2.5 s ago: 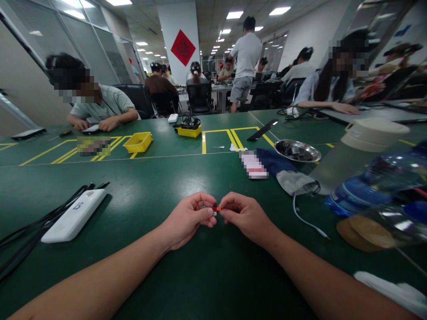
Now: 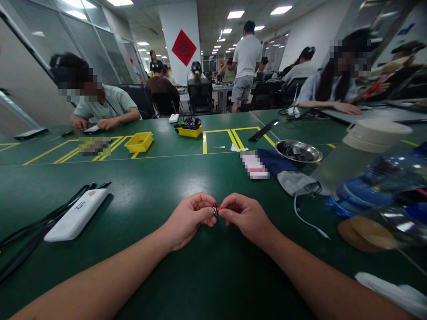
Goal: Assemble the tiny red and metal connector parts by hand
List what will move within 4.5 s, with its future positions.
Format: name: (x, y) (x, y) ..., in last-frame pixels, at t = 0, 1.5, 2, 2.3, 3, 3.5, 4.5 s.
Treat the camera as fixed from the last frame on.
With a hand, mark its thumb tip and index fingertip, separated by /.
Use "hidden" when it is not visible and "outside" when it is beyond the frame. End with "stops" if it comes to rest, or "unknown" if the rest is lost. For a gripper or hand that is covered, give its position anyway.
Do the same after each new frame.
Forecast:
tiny red connector part: (218, 209) (220, 208) (218, 211) (218, 211) (226, 253) (223, 238) (219, 211)
tiny dark metal connector part: (215, 211) (213, 206) (214, 209) (214, 210) (209, 204) (208, 201) (216, 210)
left hand: (217, 211)/(216, 205) (213, 208)/(213, 203) (214, 207)/(216, 205) (214, 208)/(218, 206) (210, 203)/(212, 199) (211, 203)/(212, 197) (217, 209)/(217, 204)
right hand: (220, 213)/(222, 213) (222, 215)/(221, 210) (220, 215)/(220, 213) (223, 216)/(221, 214) (219, 225)/(220, 223) (227, 261)/(229, 255) (222, 215)/(220, 213)

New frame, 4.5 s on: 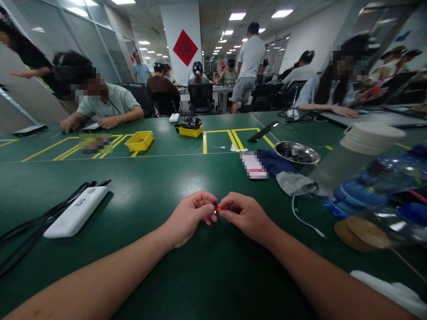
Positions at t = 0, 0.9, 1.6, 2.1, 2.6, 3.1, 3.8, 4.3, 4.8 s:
left hand: (216, 208)/(217, 202) (218, 217)/(219, 206) (217, 211)/(217, 203) (219, 212)/(217, 205) (217, 212)/(215, 200) (218, 209)/(216, 201) (217, 211)/(215, 200) stops

